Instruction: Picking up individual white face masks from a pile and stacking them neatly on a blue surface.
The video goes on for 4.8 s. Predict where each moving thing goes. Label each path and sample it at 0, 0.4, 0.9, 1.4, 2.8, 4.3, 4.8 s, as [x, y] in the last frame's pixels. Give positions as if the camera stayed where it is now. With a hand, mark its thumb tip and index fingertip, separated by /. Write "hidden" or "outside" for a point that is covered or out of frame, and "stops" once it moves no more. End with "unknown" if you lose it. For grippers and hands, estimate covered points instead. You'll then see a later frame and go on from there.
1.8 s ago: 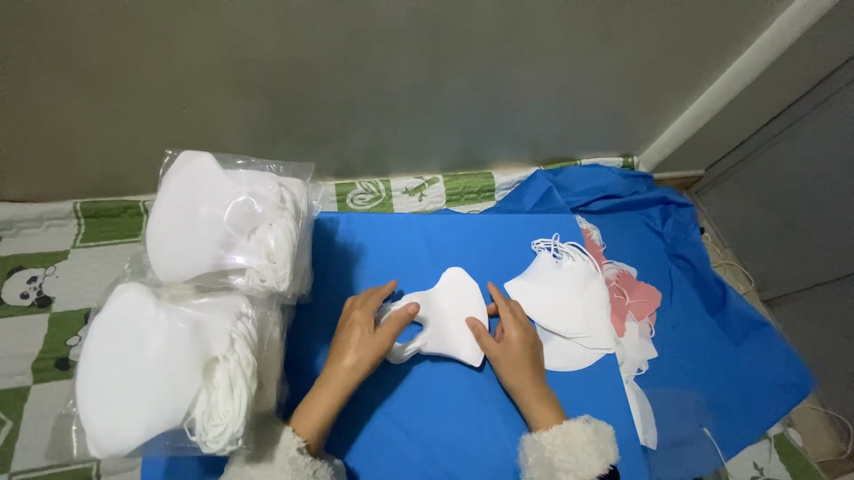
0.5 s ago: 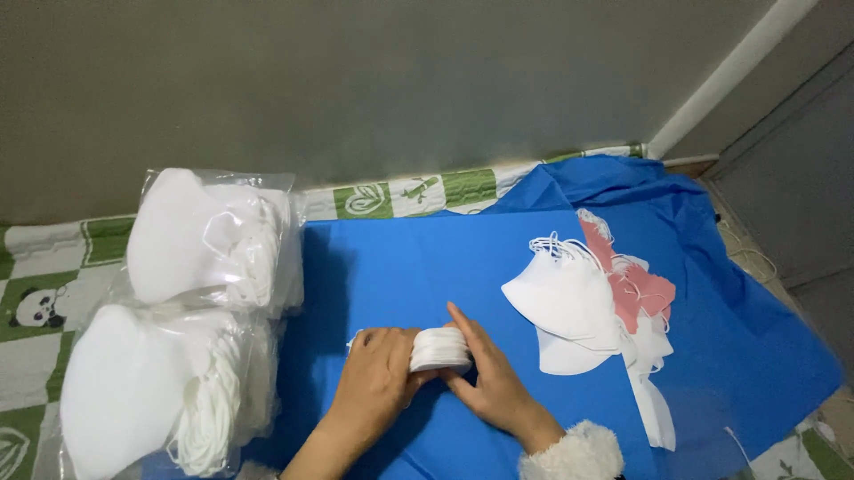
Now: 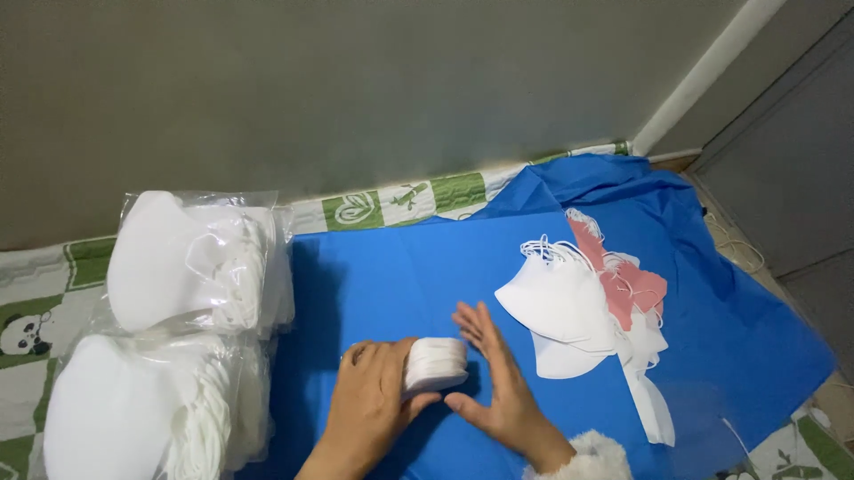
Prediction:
stack of white face masks: [432, 364] [431, 370] [433, 375] [433, 373] [435, 381] [441, 373] [443, 371]
left hand: [444, 398]/[418, 342] [441, 396]/[414, 344] [435, 400]/[418, 348] [432, 398]/[421, 350] [449, 405]/[422, 371] [395, 381]/[406, 347] [408, 385]/[403, 344]
right hand: [441, 398]/[477, 303] [434, 405]/[477, 320] [430, 410]/[461, 328] [438, 405]/[479, 327] [448, 400]/[442, 370] [686, 400]/[704, 386] unknown

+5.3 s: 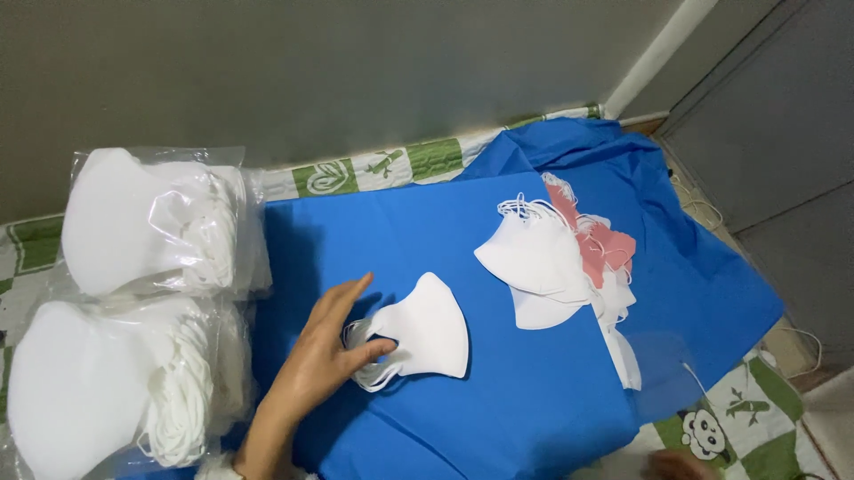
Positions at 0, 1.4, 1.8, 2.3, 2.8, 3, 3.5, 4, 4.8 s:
clear plastic bag: hidden [466, 379] [399, 251] [354, 236] [372, 234] stops
left hand: [394, 351]/[372, 279] [384, 328]/[397, 317] [338, 294]/[341, 287] [367, 278]/[365, 279] [366, 279]/[367, 279] [370, 280]/[367, 277] [367, 277]/[369, 270] [360, 278]/[384, 277] [363, 287]/[386, 280]
right hand: [738, 473]/[722, 462] [596, 396]/[581, 396] [701, 444]/[693, 429] [625, 337]/[628, 317] [428, 256]/[424, 253] [424, 255]/[426, 257] [429, 258]/[434, 256] [430, 259]/[421, 261] [466, 281]/[458, 251]

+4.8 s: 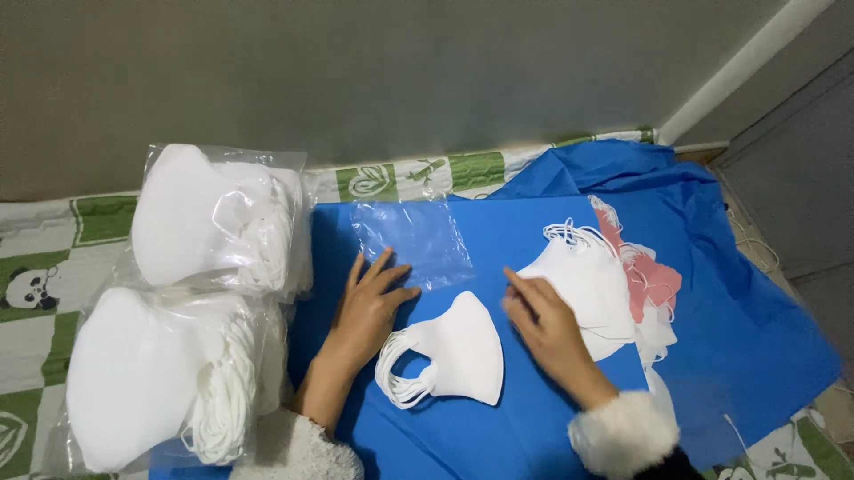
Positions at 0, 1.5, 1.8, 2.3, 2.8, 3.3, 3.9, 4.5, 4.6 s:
stack of white face masks: [455, 352] [431, 342] [432, 351] [431, 327] [443, 312] [439, 306] [433, 290] [430, 274] [429, 274]
clear plastic bag: [412, 245] [403, 256] [398, 249] [395, 245] [403, 247] stops
left hand: [397, 298]/[420, 293] [405, 298]/[407, 296] [404, 289]/[405, 286] [412, 296]/[418, 296] [405, 303]/[413, 292] [395, 297]/[403, 292] [378, 290]/[386, 286] [377, 292]/[376, 271] [379, 293]/[377, 270]
right hand: [503, 305]/[496, 273] [436, 330]/[443, 296] [436, 330]/[435, 296] [439, 317]/[445, 283] [455, 298]/[471, 263] [442, 352]/[430, 305] [434, 326]/[408, 284] [421, 305]/[396, 261] [417, 302]/[394, 258]

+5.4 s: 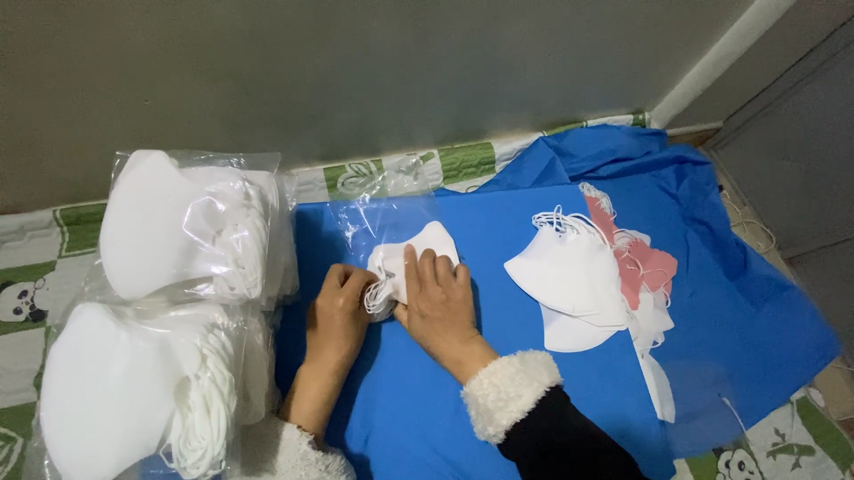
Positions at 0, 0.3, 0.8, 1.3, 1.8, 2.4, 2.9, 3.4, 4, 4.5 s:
stack of white face masks: [418, 268] [419, 270] [425, 274] [424, 299] [433, 318] [437, 288] [436, 289] [435, 290] [438, 284] [436, 282]
clear plastic bag: [395, 245] [397, 245] [404, 250] [407, 262] [422, 278] [431, 272] stops
left hand: [369, 296]/[376, 286] [357, 293]/[369, 284] [444, 330]/[417, 262] [437, 346]/[414, 286] [445, 361]/[426, 299] [453, 322]/[441, 279] [376, 327]/[360, 300] [383, 334]/[377, 307] [392, 328]/[391, 320] [388, 323]/[394, 333]
right hand: [403, 293]/[405, 248] [414, 315]/[431, 264] [471, 266]/[465, 241] [468, 281]/[466, 281] [480, 321]/[476, 331] [484, 319]/[479, 329] [436, 334]/[425, 322] [402, 359]/[400, 323] [397, 347]/[406, 309] [419, 315]/[400, 306]

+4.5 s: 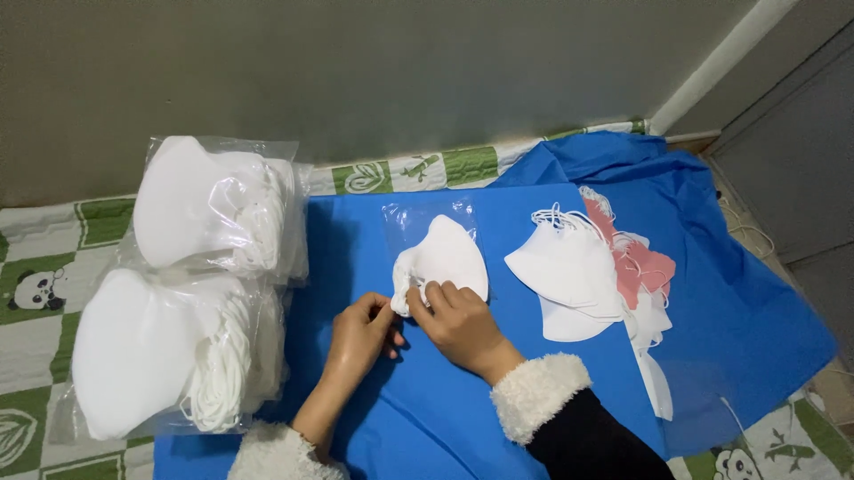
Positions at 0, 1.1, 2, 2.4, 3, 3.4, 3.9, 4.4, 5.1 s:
stack of white face masks: [442, 264] [437, 257] [425, 259] [425, 257] stops
clear plastic bag: [434, 252] [431, 253] [417, 260] [420, 261] [421, 257] [421, 258] [418, 261] [424, 259] [424, 257]
left hand: [396, 304]/[401, 314] [393, 304]/[401, 313] [382, 320]/[376, 311] [399, 302]/[401, 288] [428, 286]/[399, 263] [390, 281]/[386, 266] [390, 303]/[388, 288] [406, 303]/[396, 283] [435, 291]/[439, 280]
right hand: [425, 293]/[408, 285] [409, 293]/[396, 275] [452, 336]/[432, 313] [455, 294]/[447, 274] [448, 294]/[447, 276] [449, 292]/[448, 276] [448, 302]/[440, 288] [423, 354]/[419, 321] [451, 330]/[450, 317]

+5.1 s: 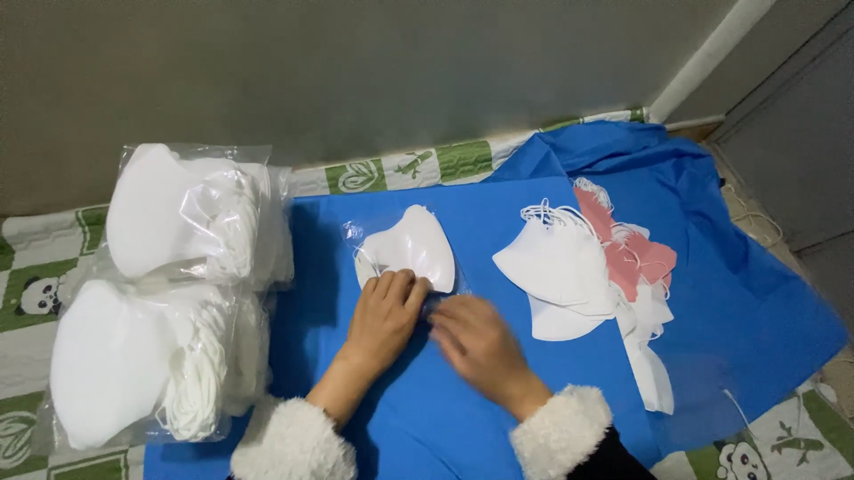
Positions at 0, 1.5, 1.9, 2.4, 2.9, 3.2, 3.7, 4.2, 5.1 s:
stack of white face masks: [410, 251] [418, 259] [418, 259] [418, 259] [418, 259] [418, 259] [416, 265] [415, 260] [429, 282]
clear plastic bag: [406, 256] [417, 261] [415, 262] [416, 265] [413, 268] [414, 269] [413, 265] [412, 259] [428, 280]
left hand: [419, 291]/[423, 280] [423, 314]/[420, 310] [421, 318]/[417, 317] [401, 326]/[399, 317] [380, 342]/[382, 334] [375, 338]/[373, 334] [373, 302]/[374, 309] [372, 295]/[367, 298] [400, 331]/[388, 304]
right hand: [435, 329]/[434, 317] [467, 320]/[469, 321] [464, 323]/[456, 319] [454, 324]/[452, 321] [463, 327]/[453, 320] [463, 326]/[456, 319] [461, 288]/[460, 289] [458, 285]/[459, 284] [468, 310]/[479, 297]

